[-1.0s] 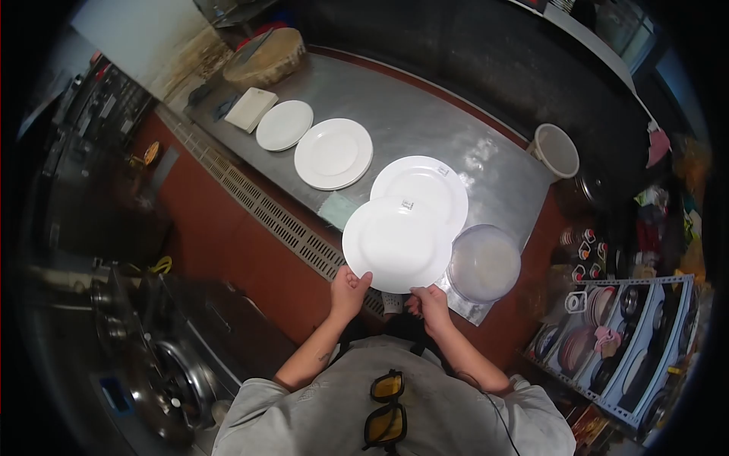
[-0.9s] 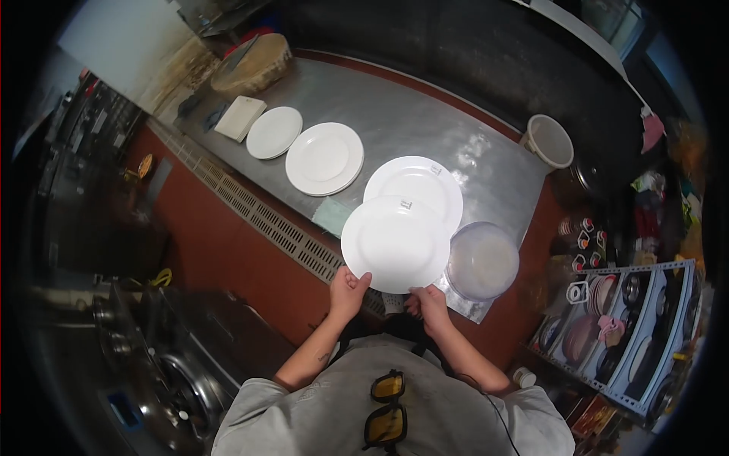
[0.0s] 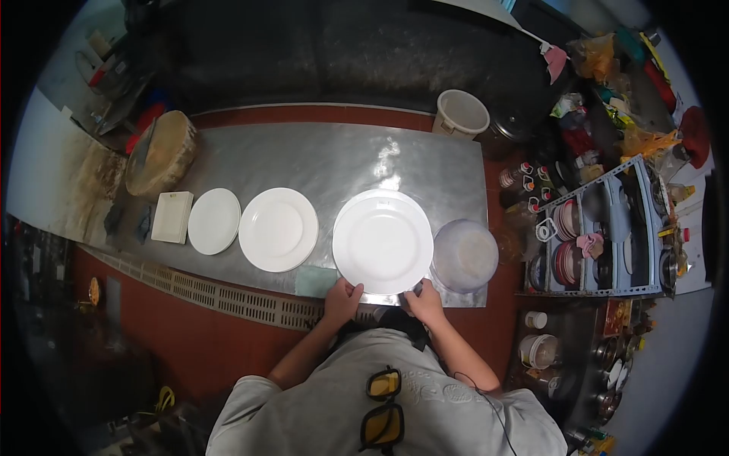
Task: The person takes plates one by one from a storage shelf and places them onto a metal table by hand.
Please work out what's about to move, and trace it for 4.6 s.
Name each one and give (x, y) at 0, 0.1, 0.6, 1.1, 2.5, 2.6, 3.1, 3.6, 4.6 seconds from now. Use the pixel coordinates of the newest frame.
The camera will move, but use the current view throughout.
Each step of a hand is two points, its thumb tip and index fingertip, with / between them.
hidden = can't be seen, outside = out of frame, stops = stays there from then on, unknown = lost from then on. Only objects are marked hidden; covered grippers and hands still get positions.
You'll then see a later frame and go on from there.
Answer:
left hand: (363, 286)/(352, 290) (362, 285)/(351, 288) (358, 280)/(349, 281) (356, 281)/(347, 282) (348, 369)/(346, 373) (344, 373)/(342, 377) (321, 374)/(319, 377) (345, 351)/(339, 352) (498, 376)/(490, 374)
right hand: (408, 293)/(421, 282) (408, 292)/(422, 278) (399, 293)/(429, 268) (398, 293)/(427, 267) (376, 338)/(377, 338) (372, 344)/(372, 343) (350, 348)/(350, 346) (394, 357)/(395, 357) (512, 374)/(509, 371)

